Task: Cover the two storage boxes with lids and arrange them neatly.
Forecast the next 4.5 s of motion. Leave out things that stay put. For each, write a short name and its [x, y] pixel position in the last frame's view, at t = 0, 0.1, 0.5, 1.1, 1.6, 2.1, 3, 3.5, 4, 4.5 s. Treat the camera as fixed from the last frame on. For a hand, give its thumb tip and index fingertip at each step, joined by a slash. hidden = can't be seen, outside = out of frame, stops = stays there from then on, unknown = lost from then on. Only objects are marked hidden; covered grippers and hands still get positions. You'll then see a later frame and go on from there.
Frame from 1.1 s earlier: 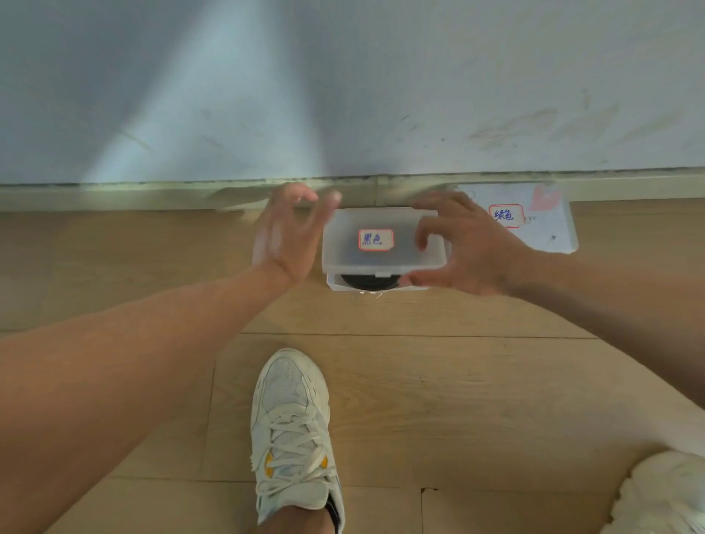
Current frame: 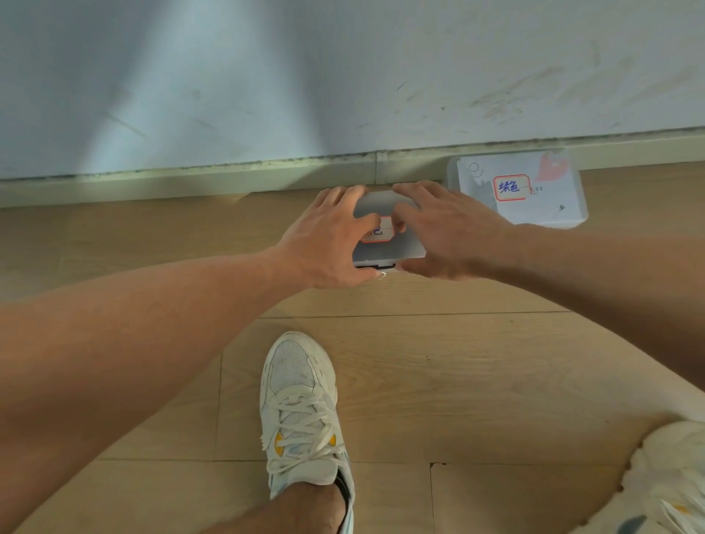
left hand: [378, 272]/[365, 235] [378, 273]/[363, 236] [375, 267]/[367, 226] [382, 278]/[358, 240] [380, 279]/[356, 237] [383, 274]/[373, 191] [375, 257]/[377, 190] [366, 230]/[374, 187] [359, 223]/[375, 183] [374, 244]/[375, 192]
right hand: [396, 267]/[398, 223] [403, 277]/[398, 219] [406, 258]/[396, 214] [392, 268]/[396, 223] [394, 260]/[396, 214] [392, 260]/[391, 204] [390, 263]/[393, 209] [398, 268]/[385, 245] [395, 251]/[357, 235] [400, 252]/[359, 242]

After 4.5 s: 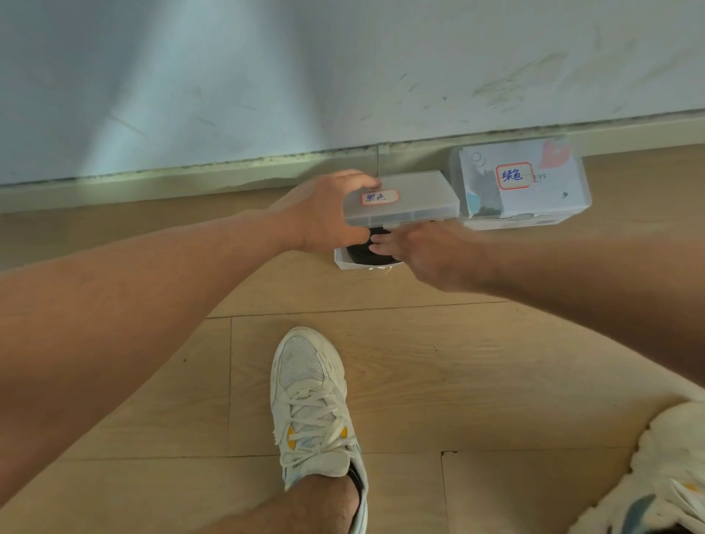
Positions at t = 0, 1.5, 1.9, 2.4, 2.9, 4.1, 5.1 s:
left hand: [380, 236]/[378, 185] [387, 257]/[375, 194] [386, 273]/[370, 217] [386, 269]/[372, 222] [394, 263]/[372, 241] [379, 266]/[363, 243] [385, 270]/[374, 221]
right hand: [405, 244]/[363, 235] [408, 288]/[391, 263] [405, 272]/[395, 211] [401, 263]/[400, 220] [403, 263]/[399, 222] [399, 261]/[407, 231] [396, 256]/[384, 229]

